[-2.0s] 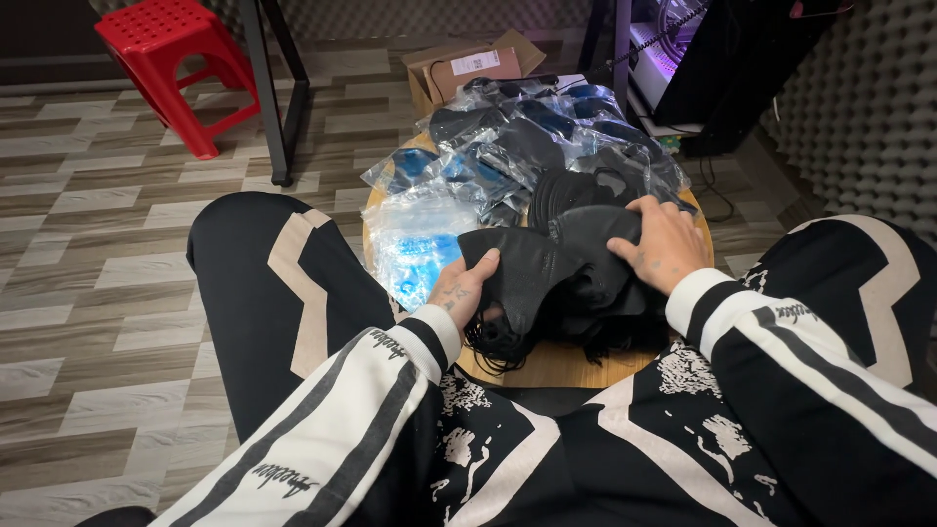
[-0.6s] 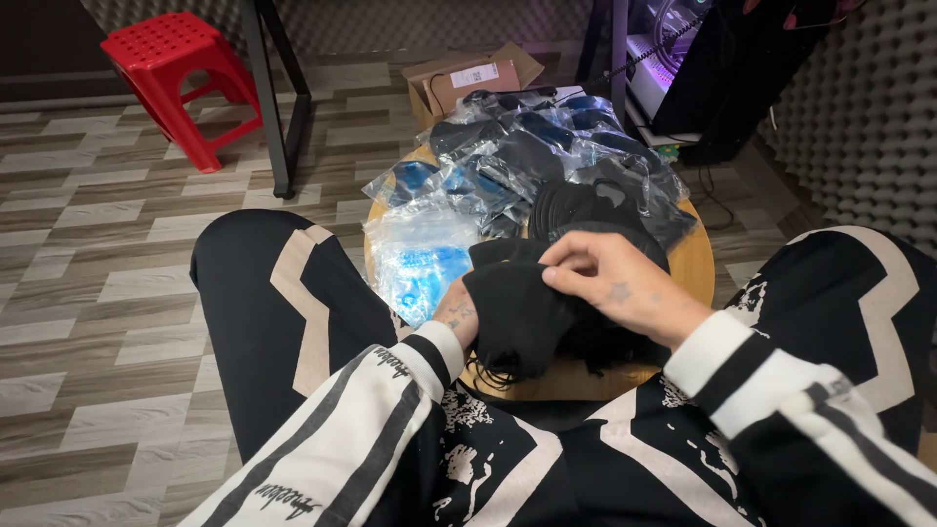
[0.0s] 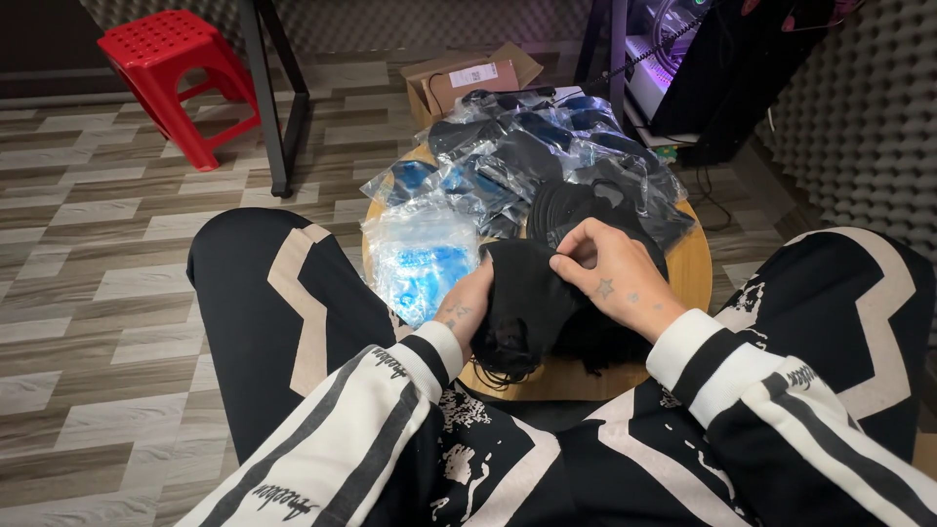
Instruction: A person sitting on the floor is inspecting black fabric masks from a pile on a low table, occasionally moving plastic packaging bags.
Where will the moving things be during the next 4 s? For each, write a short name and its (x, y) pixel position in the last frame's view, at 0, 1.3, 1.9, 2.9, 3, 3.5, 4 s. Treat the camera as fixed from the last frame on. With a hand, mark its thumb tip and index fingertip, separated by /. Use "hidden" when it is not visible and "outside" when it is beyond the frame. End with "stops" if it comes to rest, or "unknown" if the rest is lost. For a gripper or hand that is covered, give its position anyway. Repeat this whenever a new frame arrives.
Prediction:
stack of black masks: (520, 296) (524, 286) (523, 282) (524, 284) (524, 283) (520, 281) (510, 279)
black fabric mask: hidden (603, 236) (603, 236) (600, 253) (602, 250) (610, 239) (581, 284)
left hand: (499, 247)/(502, 263) (473, 216)/(509, 216) (502, 253)/(498, 267) (505, 254)/(497, 266) (505, 254)/(497, 266) (494, 253)/(486, 263) (495, 247)/(484, 257)
right hand: (558, 266)/(562, 257) (559, 246)/(546, 274) (567, 245)/(566, 261) (627, 254)/(638, 220) (632, 249)/(642, 219) (652, 210)/(653, 203) (614, 242)/(598, 240)

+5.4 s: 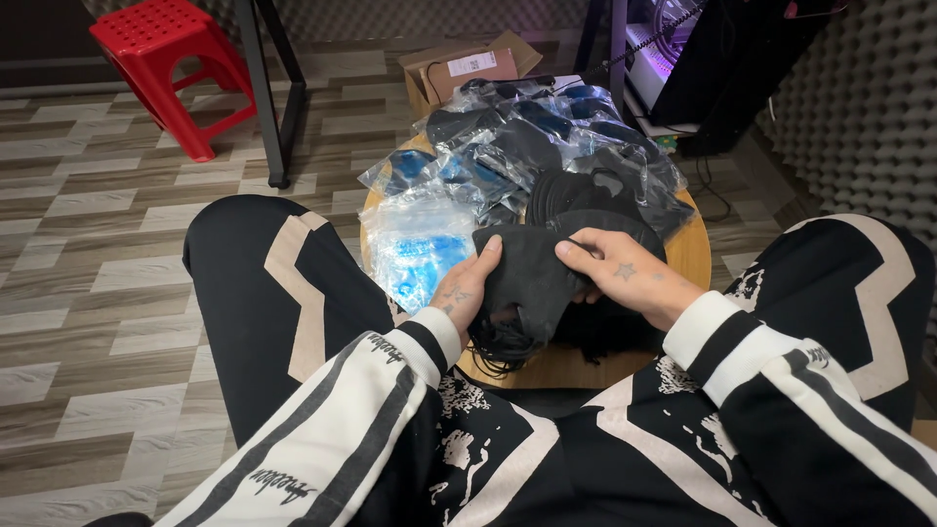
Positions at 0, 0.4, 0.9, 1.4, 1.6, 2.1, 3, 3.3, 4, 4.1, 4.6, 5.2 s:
black fabric mask: (603, 225) (603, 225) (603, 225) (603, 225) (603, 225) (594, 246) (618, 231) (636, 252) (525, 281) (527, 282) (533, 286) hidden
left hand: (505, 226)/(493, 246) (472, 209)/(500, 202) (494, 216)/(503, 232) (501, 253)/(493, 260) (502, 252)/(493, 260) (505, 252)/(491, 259) (499, 249)/(488, 253) (486, 251)/(490, 252) (505, 254)/(496, 251) (508, 253)/(497, 252) (499, 218)/(494, 249) (473, 209)/(504, 205)
right hand: (561, 244)/(557, 253) (561, 239)/(550, 267) (557, 239)/(549, 257) (589, 242)/(592, 244) (616, 240)/(624, 224) (614, 263)/(631, 221) (662, 206)/(660, 197) (675, 211)/(671, 211) (561, 256)/(566, 249) (563, 255)/(568, 249) (567, 254)/(571, 247) (563, 241)/(554, 269)

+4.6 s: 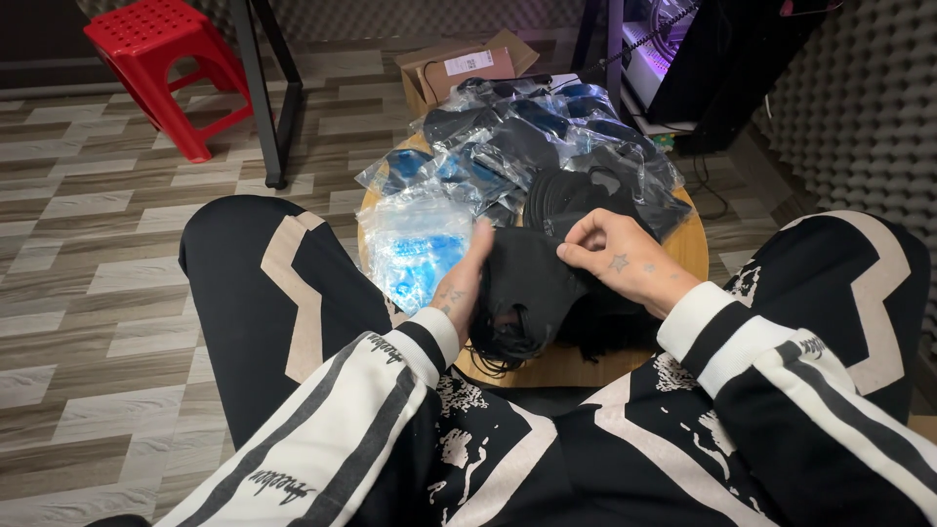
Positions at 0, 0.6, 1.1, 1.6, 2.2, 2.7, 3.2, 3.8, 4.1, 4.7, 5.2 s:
stack of black masks: (523, 285) (525, 273) (525, 277) (515, 275) (523, 274) (517, 271) (509, 268) (518, 278) (521, 282) (528, 280) (527, 275)
black fabric mask: hidden (594, 231) (594, 231) (594, 231) (588, 246) (601, 232) (605, 252) (523, 273) (524, 276) hidden hidden
left hand: (496, 216)/(492, 247) (470, 207)/(501, 203) (481, 212)/(498, 226) (499, 247)/(485, 255) (505, 252)/(489, 257) (500, 248)/(484, 253) (493, 243)/(480, 249) (511, 249)/(501, 251) (512, 242)/(505, 251) (497, 223)/(493, 242) (471, 214)/(497, 215)
right hand: (565, 251)/(569, 244) (561, 239)/(552, 266) (560, 242)/(553, 267) (593, 239)/(599, 228) (606, 252)/(624, 217) (638, 210)/(638, 202) (622, 207)/(612, 207) (551, 245)/(557, 240) (555, 248)/(558, 247) (553, 246)/(553, 269) (550, 244)/(546, 272)

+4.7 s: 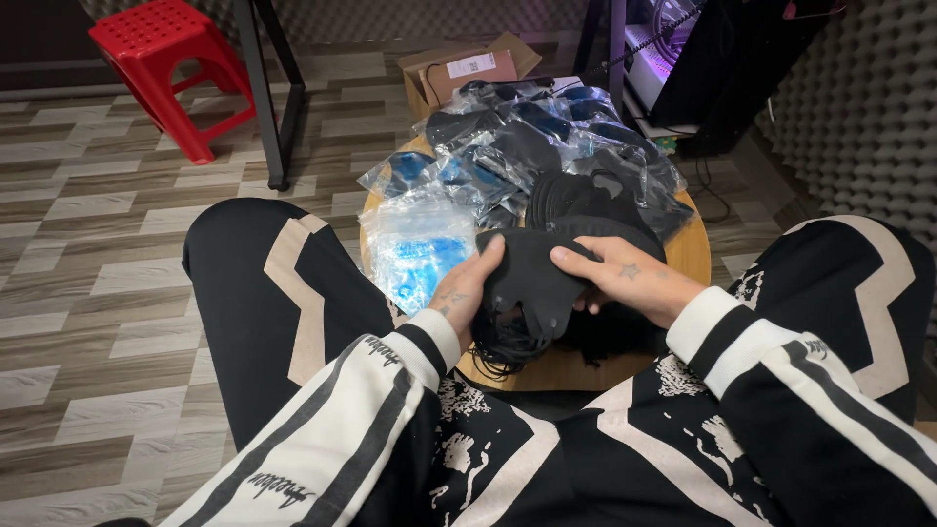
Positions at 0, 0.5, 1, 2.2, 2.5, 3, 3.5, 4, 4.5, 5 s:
stack of black masks: (529, 283) (528, 278) (545, 282) (593, 255) (594, 255) (593, 256) (592, 236) (597, 210) (573, 252) (559, 258)
clear plastic bag: (417, 250) (417, 250) (417, 250) (417, 250) (433, 259) (434, 255) (477, 256) (515, 280) (538, 296) (548, 305)
left hand: (498, 226)/(494, 245) (471, 217)/(497, 218) (514, 260)/(507, 257) (446, 258)/(415, 251) (425, 254)/(394, 250) (416, 236)/(409, 236) (455, 207)/(445, 211) (507, 244)/(494, 240) (532, 264)/(519, 249) (522, 250)/(512, 231)
right hand: (554, 249)/(554, 271) (551, 247)/(547, 275) (558, 247)/(565, 256) (613, 240)/(612, 244) (613, 242)/(611, 247) (610, 244)/(609, 247) (608, 228)/(609, 226) (608, 198)/(612, 178) (578, 251)/(574, 233) (582, 256)/(574, 254)

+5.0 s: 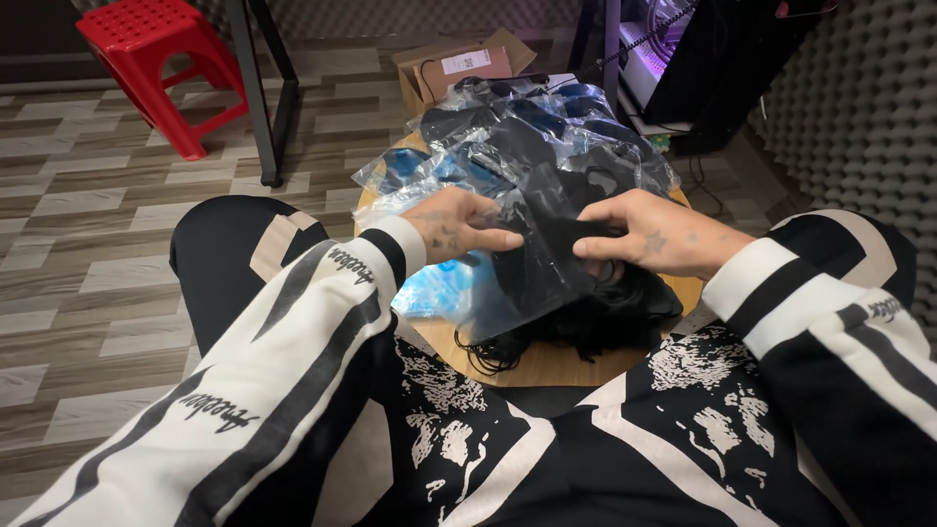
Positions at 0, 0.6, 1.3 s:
left hand: (517, 243)/(508, 226) (502, 198)/(472, 174) (512, 224)/(503, 218)

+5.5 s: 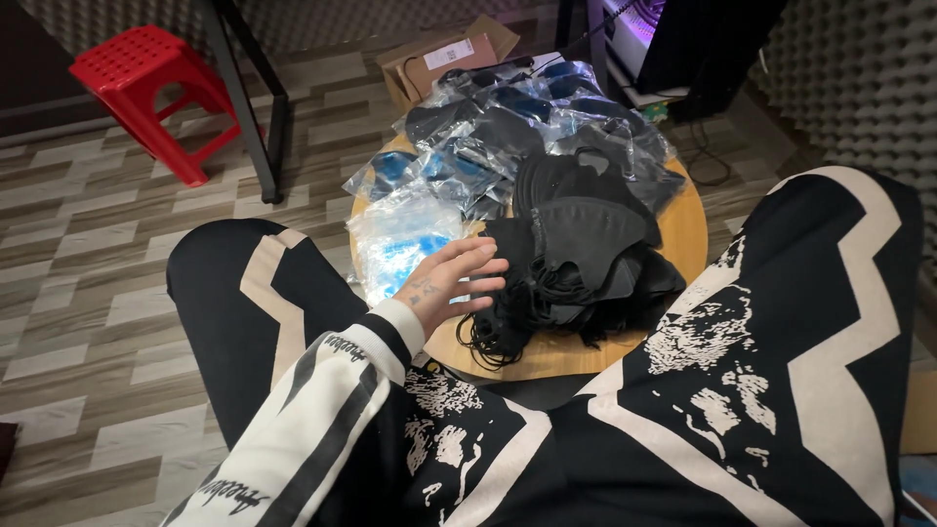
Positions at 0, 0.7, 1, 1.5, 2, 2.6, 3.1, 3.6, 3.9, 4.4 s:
black fabric mask: (590, 239) (590, 239) (590, 239) (590, 239) (585, 230) (590, 235) (526, 271) (498, 269) stops
left hand: (494, 244)/(491, 246) (480, 242)/(472, 268) (480, 242)/(462, 278) (478, 247)/(461, 285) (488, 253)/(472, 287) (510, 235)/(506, 257) (525, 257)/(528, 267) (492, 246)/(475, 260) (495, 249)/(481, 260) (497, 250)/(485, 261)

